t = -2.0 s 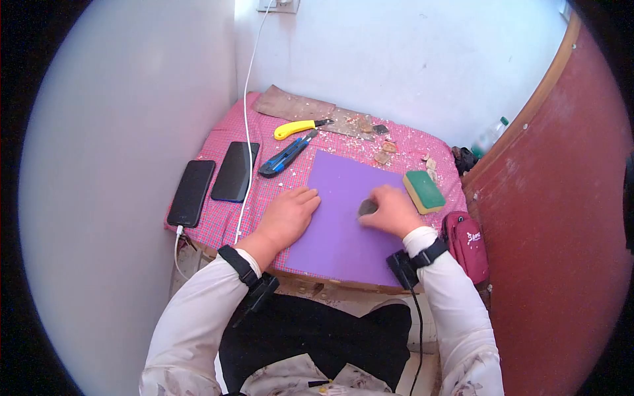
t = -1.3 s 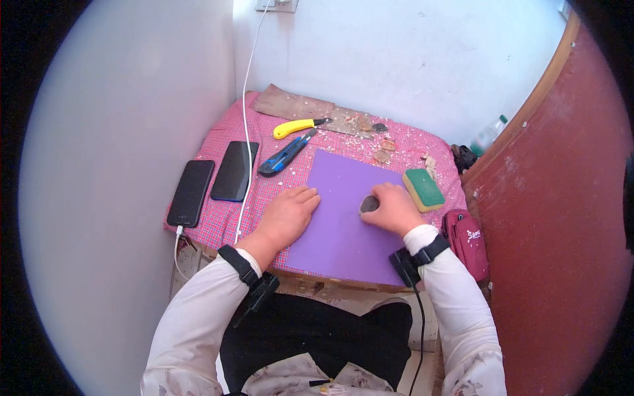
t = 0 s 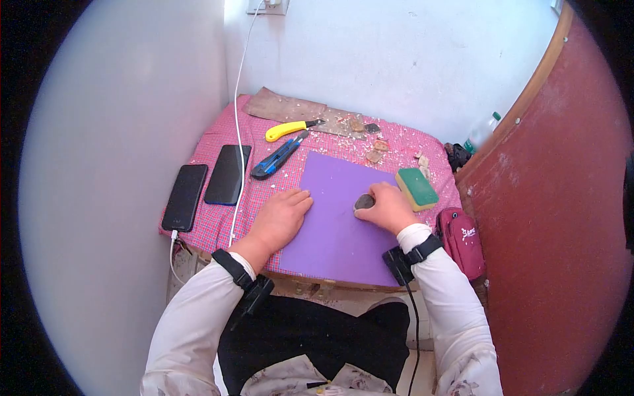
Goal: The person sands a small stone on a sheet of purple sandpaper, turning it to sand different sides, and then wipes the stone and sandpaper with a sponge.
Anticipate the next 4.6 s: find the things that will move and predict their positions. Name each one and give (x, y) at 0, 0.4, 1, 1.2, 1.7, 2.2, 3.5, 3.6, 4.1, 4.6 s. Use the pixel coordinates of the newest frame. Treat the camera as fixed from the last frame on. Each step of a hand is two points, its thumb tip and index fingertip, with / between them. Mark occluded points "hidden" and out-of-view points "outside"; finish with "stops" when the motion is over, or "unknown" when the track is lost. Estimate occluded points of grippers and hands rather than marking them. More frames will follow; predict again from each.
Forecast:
small dark gray stone: (365, 202) (362, 201) (344, 221) (362, 202) (354, 208) (341, 215) (353, 202) (356, 199) stops
right hand: (357, 213)/(369, 201) (354, 213)/(367, 200) (342, 230)/(351, 212) (356, 215)/(367, 200) (349, 218)/(361, 204) (336, 227)/(348, 209) (345, 215)/(355, 199) (349, 211)/(357, 193) (383, 201)/(389, 177) (375, 220)/(381, 180)

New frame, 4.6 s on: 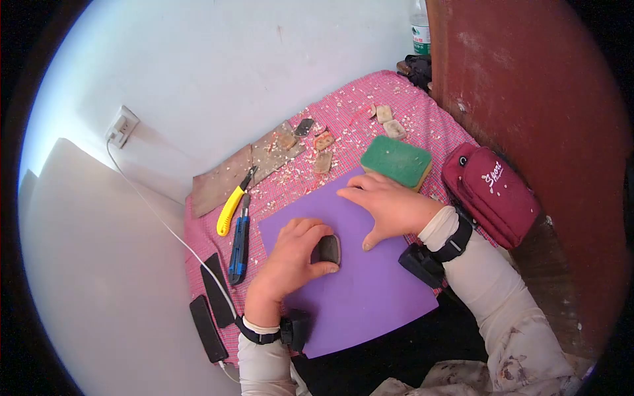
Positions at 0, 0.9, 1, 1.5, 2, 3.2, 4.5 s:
small dark gray stone: (329, 248) (324, 234) (313, 227) (320, 233) (312, 228) (323, 235) (306, 228)
left hand: (334, 269)/(332, 233) (332, 248)/(324, 216) (321, 240)/(310, 208) (329, 246)/(319, 207) (320, 242)/(308, 203) (328, 246)/(318, 207) (312, 239)/(300, 202)

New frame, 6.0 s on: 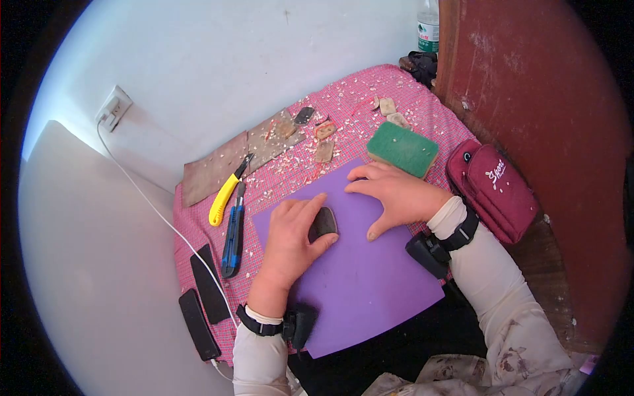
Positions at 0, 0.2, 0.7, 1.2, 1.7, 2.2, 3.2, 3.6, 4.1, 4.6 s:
small dark gray stone: (325, 224) (307, 215) (319, 222) (303, 214) (316, 219) (306, 215) (302, 213) (303, 214) (318, 220) (297, 215)
left hand: (330, 240)/(321, 197) (314, 230)/(302, 190) (327, 238)/(320, 195) (312, 229)/(298, 189) (324, 235)/(314, 194) (316, 230)/(303, 192) (314, 228)/(299, 189) (313, 229)/(300, 189) (322, 233)/(313, 192) (307, 226)/(293, 188)

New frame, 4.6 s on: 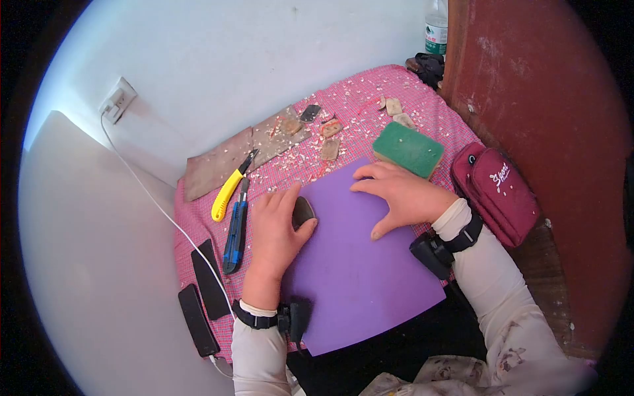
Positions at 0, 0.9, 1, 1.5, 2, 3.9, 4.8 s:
small dark gray stone: (302, 212) (327, 222) (309, 215) (311, 217) (319, 223) (307, 219) (304, 217)
left hand: (311, 224)/(299, 185) (333, 238)/(327, 196) (320, 232)/(311, 190) (318, 230)/(308, 189) (324, 239)/(320, 196) (317, 236)/(307, 192) (315, 229)/(302, 186)

